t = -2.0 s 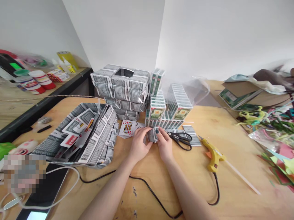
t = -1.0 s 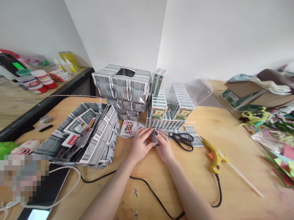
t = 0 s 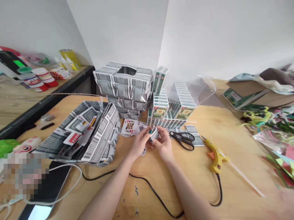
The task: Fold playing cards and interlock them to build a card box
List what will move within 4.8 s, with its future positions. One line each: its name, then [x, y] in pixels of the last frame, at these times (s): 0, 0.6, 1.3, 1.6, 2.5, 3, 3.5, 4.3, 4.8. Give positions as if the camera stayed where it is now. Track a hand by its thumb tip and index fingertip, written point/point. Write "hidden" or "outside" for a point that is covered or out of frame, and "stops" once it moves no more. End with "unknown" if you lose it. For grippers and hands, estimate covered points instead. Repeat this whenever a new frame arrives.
left hand: [151, 132]/[153, 127] [153, 136]/[149, 124] [150, 139]/[155, 127] [149, 138]/[155, 127] unknown
right hand: [152, 139]/[157, 128] [160, 134]/[161, 125] [160, 132]/[160, 129] [160, 132]/[158, 129] [158, 133]/[155, 130] [159, 133]/[154, 131] [156, 137]/[152, 133] [155, 136]/[155, 133] [156, 137]/[155, 133]

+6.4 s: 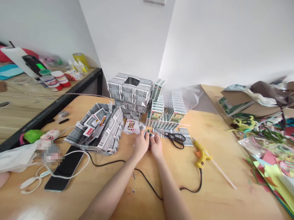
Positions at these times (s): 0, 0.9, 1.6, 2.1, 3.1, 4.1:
folded grey-backed playing card unit: [151, 138] [151, 137] [150, 141] [150, 140] [151, 131] [148, 129]
left hand: [147, 134]/[147, 135] [149, 135]/[148, 141] [149, 134]/[149, 142] [148, 136]/[148, 141] [145, 138]/[143, 131] [139, 136]/[143, 130]
right hand: [151, 136]/[151, 136] [153, 137]/[152, 140] [155, 135]/[153, 140] [154, 136]/[152, 142] [155, 135]/[158, 133] [142, 151]/[142, 135]

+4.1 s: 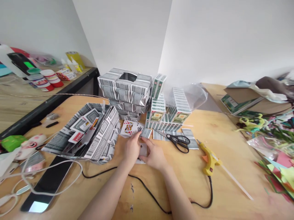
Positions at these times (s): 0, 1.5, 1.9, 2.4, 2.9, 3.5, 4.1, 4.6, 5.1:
two of spades playing card: [143, 152] [148, 142] [152, 136] [153, 135] [153, 136] [156, 138] [156, 137] [156, 140] [155, 142]
ace of spades playing card: [140, 128] [141, 130] [142, 132] [140, 128] [146, 136] [148, 140] [147, 136] [146, 140] [146, 145]
left hand: [138, 139]/[142, 132] [137, 135]/[136, 128] [140, 136]/[138, 127] [135, 133]/[135, 126] [144, 136]/[143, 130] [144, 135]/[145, 131] [143, 136]/[144, 134] [143, 139]/[143, 138] [143, 142]/[142, 142]
right hand: [141, 157]/[141, 139] [154, 138]/[155, 144] [155, 137]/[154, 138] [155, 137]/[155, 135] [151, 139]/[151, 137] [155, 136]/[153, 142] [154, 142]/[153, 145] [153, 145]/[154, 150] [154, 144]/[153, 146]

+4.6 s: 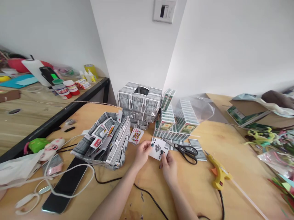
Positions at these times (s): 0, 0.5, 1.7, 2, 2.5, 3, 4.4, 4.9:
two of spades playing card: [165, 149] [165, 150] [152, 147] stops
right hand: [163, 154]/[163, 159] [164, 153]/[162, 155] [161, 147]/[159, 148] stops

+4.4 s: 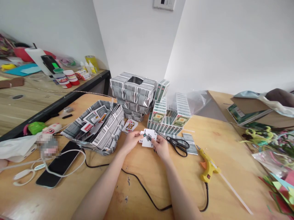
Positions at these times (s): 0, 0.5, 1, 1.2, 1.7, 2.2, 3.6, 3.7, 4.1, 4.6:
two of spades playing card: [142, 138] [142, 138] [142, 138] [142, 139] [143, 139] [144, 139] [156, 138] stops

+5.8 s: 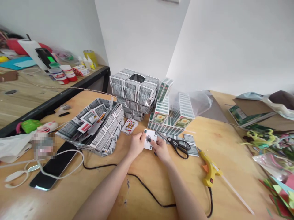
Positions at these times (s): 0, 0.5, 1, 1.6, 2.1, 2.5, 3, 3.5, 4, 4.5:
ace of spades playing card: [149, 139] [150, 139] [150, 139] [149, 138] [152, 137] [151, 136] [157, 137] stops
left hand: [146, 134]/[144, 142] [146, 133]/[144, 141] [147, 139]/[145, 143] [144, 138]/[143, 143] [148, 140]/[147, 145] [147, 139]/[146, 144] [152, 144]/[152, 149] [149, 143]/[150, 148] stops
right hand: [150, 140]/[152, 143] [153, 140]/[154, 146] [155, 140]/[154, 145] [154, 140]/[151, 141] [158, 140]/[155, 136] [157, 141]/[155, 138] [161, 141]/[159, 140] [160, 140]/[159, 139] [160, 141]/[159, 139] [161, 141]/[160, 142]

